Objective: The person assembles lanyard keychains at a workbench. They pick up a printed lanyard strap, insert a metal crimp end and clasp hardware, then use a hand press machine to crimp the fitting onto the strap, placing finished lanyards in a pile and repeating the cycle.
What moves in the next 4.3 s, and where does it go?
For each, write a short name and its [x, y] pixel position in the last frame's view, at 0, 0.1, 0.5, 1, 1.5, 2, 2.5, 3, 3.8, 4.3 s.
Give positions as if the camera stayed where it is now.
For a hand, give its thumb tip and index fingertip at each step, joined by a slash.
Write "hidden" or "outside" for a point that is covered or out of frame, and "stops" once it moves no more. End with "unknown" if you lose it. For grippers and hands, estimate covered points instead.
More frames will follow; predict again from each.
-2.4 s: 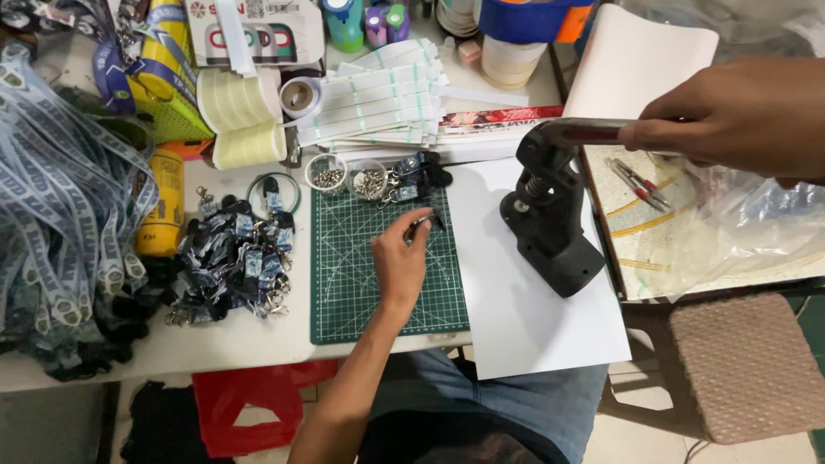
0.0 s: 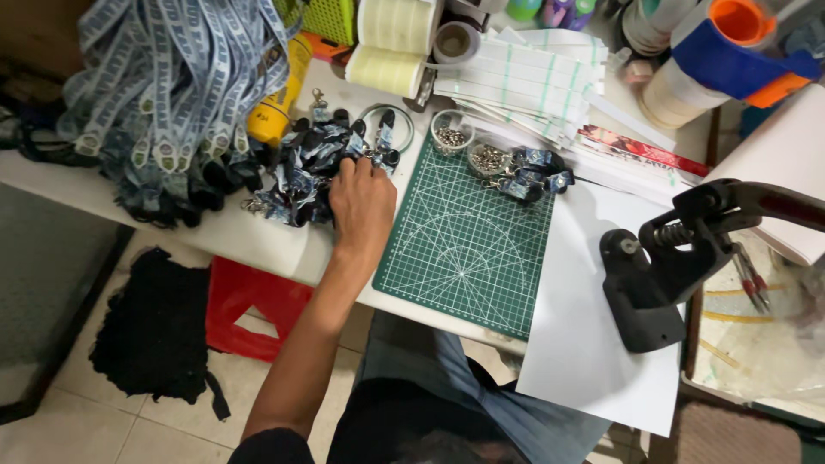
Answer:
short blue lanyard keychain with black buckle and clasp: hidden hidden [455, 190] [476, 202] [488, 205] [493, 202] [517, 211] [518, 218] [513, 224] [491, 208]
left hand: [384, 177]/[378, 178] [396, 174]/[390, 176] [445, 193]/[445, 190] [467, 208]/[471, 206] [479, 207]/[484, 207] [485, 210]/[487, 205] [508, 226]/[505, 216] [507, 232]/[509, 221] [503, 235]/[501, 226] [484, 222]/[482, 212]

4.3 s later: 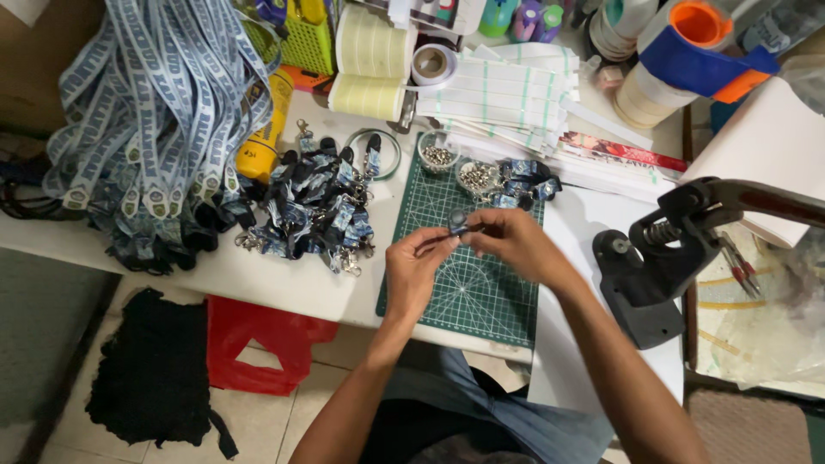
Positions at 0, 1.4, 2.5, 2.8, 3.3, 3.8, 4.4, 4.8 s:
short blue lanyard keychain with black buckle and clasp: [458, 226] [474, 234] [543, 266] [545, 268] [546, 274] [553, 279] [604, 229] [620, 240]
left hand: [452, 242]/[449, 231] [459, 245]/[466, 238] [525, 278]/[528, 263] [529, 281]/[532, 267] [535, 286]/[539, 271] [542, 287]/[544, 273] [595, 228]/[594, 225] [619, 237]/[610, 234]
right hand: [468, 235]/[462, 229] [511, 258]/[504, 246] [544, 285]/[541, 274] [542, 285]/[540, 279] [544, 283]/[547, 281] [547, 285]/[551, 286] [733, 256]/[727, 250] [646, 242]/[647, 231]

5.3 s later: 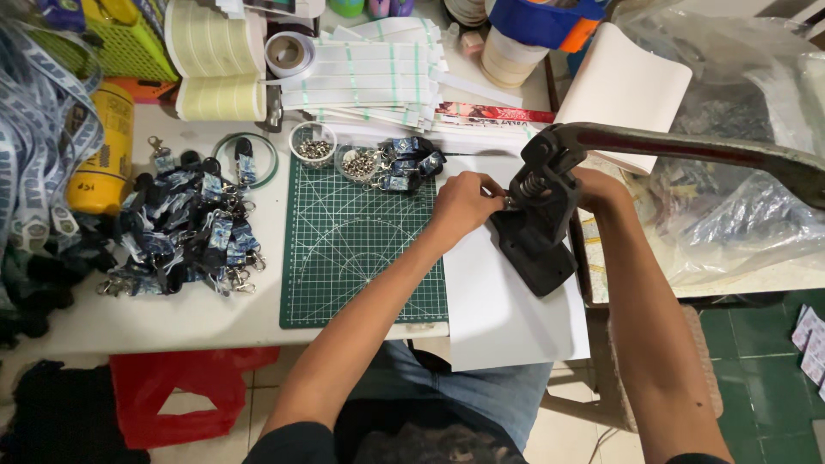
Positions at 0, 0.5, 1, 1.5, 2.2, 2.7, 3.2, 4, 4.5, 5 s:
short blue lanyard keychain with black buckle and clasp: [508, 200] [503, 202] [497, 206] [502, 200] [497, 196] [497, 196] [484, 198] [445, 183] [404, 209] [393, 224]
metal lever of the black hand press: [701, 148] [701, 148] [655, 160] [628, 202] [623, 216] [612, 177] [614, 154] [606, 141] [604, 134] [597, 138]
left hand: [505, 202]/[498, 196] [506, 211]/[506, 197] [506, 212]/[501, 200] [507, 210]/[504, 193] [711, 321]/[691, 297] [696, 223]/[702, 198] [494, 211]/[494, 185] [446, 204]/[444, 205] [391, 217]/[388, 204] [373, 228]/[375, 232]
right hand: [528, 187]/[527, 189] [538, 198]/[537, 183] [647, 170]/[668, 182] [627, 212]/[639, 224] [590, 202]/[575, 231] [624, 207]/[633, 239] [611, 149]/[648, 180] [608, 147]/[638, 167] [599, 150]/[614, 167] [594, 150]/[608, 164]

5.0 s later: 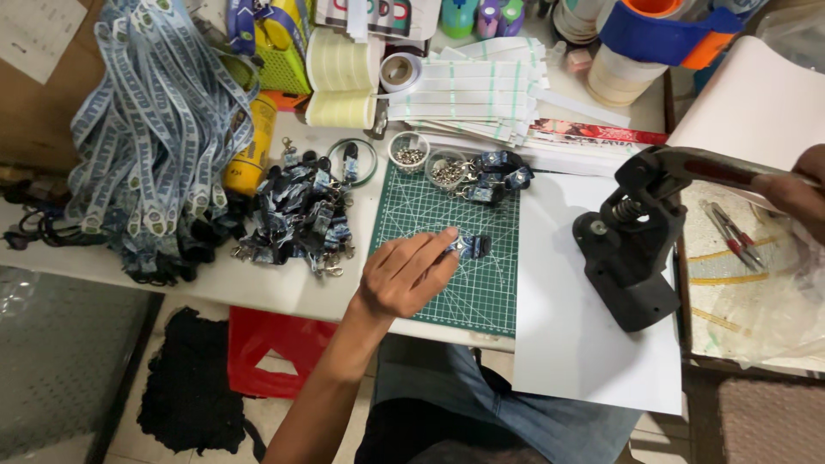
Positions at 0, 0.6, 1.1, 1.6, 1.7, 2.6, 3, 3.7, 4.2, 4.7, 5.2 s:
short blue lanyard keychain with black buckle and clasp: [469, 246] [504, 179] hidden hidden hidden hidden hidden hidden hidden hidden hidden
short blue lanyard keychain with black buckle and clasp: hidden hidden hidden hidden hidden [411, 239] [415, 243] [439, 236] [449, 242] [448, 240] [456, 257]
metal lever of the black hand press: [741, 174] [741, 174] [743, 162] [745, 149] [767, 160] stops
left hand: [449, 247]/[450, 251] [493, 185]/[498, 176] [436, 256]/[432, 241] [361, 236]/[343, 225] [361, 234]/[349, 224] [410, 249]/[399, 230] [408, 247]/[404, 234] [432, 254]/[432, 243] [440, 261]/[442, 250] [439, 261]/[441, 250] [442, 256]/[456, 252]
right hand: [733, 189]/[751, 208] [746, 183]/[789, 205] unknown

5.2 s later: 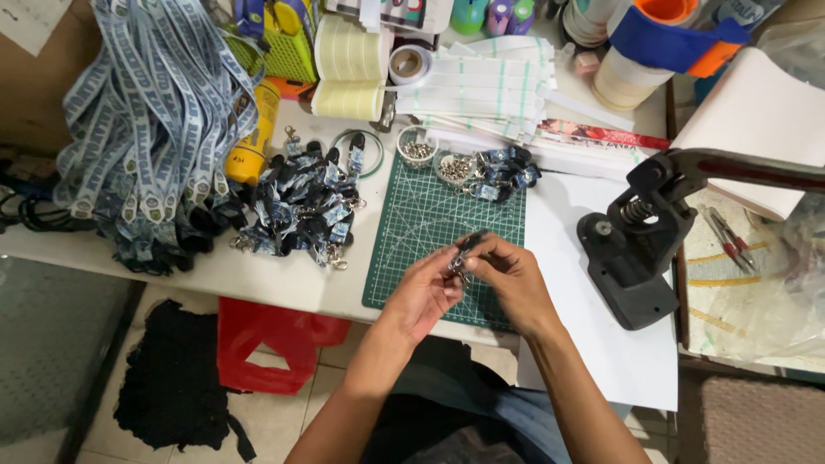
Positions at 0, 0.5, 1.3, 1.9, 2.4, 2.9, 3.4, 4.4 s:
short blue lanyard keychain with black buckle and clasp: [464, 253] [468, 248] [470, 246] [477, 246] [477, 240] [443, 221] [443, 219] [460, 248]
left hand: [449, 252]/[463, 248] [463, 265]/[462, 250] [459, 263]/[459, 249] [466, 263]/[464, 252] [460, 245]/[460, 240] [438, 223]/[435, 220] [435, 223]/[433, 220] [453, 248]/[461, 246]
right hand: [468, 262]/[467, 263] [475, 255]/[472, 260] [472, 261]/[479, 241] [474, 259]/[470, 254] [471, 243]/[473, 244] [437, 140]/[436, 139] [436, 144]/[438, 141] [509, 264]/[503, 262]

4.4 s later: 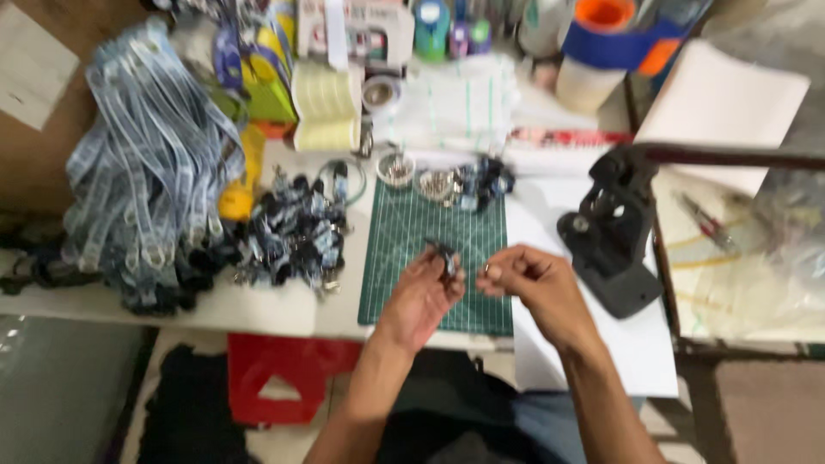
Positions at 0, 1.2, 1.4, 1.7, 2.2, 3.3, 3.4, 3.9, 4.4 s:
short blue lanyard keychain with black buckle and clasp: [446, 260] [461, 280] [460, 276] [481, 257] [487, 252] [497, 278] [491, 276] [519, 287] [564, 196]
left hand: [439, 261]/[447, 259] [458, 286]/[464, 288] [457, 281]/[467, 285] [460, 266]/[474, 269] [477, 270]/[478, 259] [478, 287]/[486, 263] [485, 291]/[483, 259] [509, 292]/[507, 286] [561, 196]/[554, 194]
right hand: [494, 270]/[489, 269] [477, 287]/[473, 286] [469, 288]/[469, 279] [486, 265]/[481, 261] [487, 266]/[484, 274] [508, 266]/[491, 265] [502, 273]/[492, 265] [518, 292]/[519, 278] [686, 199]/[680, 190]

